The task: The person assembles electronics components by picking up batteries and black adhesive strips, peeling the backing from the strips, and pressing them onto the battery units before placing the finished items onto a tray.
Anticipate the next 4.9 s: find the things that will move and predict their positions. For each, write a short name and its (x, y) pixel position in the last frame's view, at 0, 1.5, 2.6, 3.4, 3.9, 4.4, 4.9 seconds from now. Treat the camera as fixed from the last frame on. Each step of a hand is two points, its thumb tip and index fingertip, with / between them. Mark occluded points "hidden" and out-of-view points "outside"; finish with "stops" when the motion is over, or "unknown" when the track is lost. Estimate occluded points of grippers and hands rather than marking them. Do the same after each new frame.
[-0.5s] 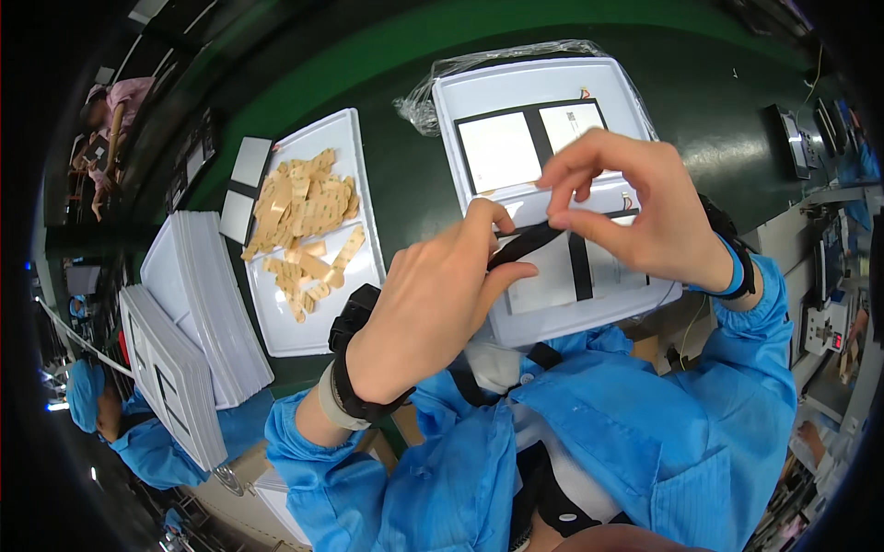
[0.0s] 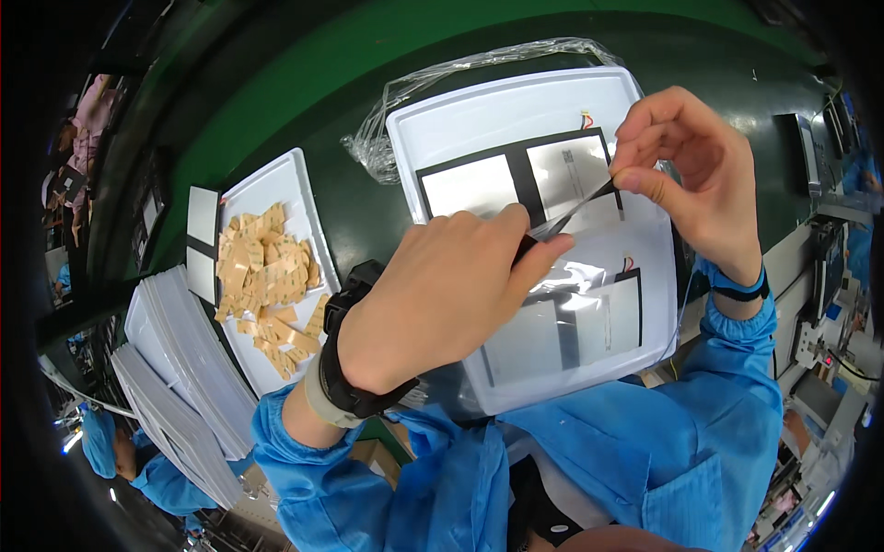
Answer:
black adhesive strip: (575, 211) (565, 149) stops
black adhesive strip: hidden hidden (497, 317) (493, 371) (620, 299) (609, 285) (607, 283)
clear plastic backing sheet: (550, 276) (547, 224) (519, 316) (496, 387) (550, 420) (565, 396) (566, 393)
left hand: (547, 248)/(502, 257) (536, 233)/(544, 148) (511, 326)/(489, 280) (519, 383)/(487, 345) (575, 386)/(565, 335) (577, 356)/(585, 292) (578, 357)/(588, 291)
right hand: (625, 166)/(624, 123) (597, 138)/(589, 96) (573, 277)/(565, 235) (538, 345)/(506, 320) (657, 284)/(661, 240) (643, 274)/(651, 232) (641, 272)/(649, 226)

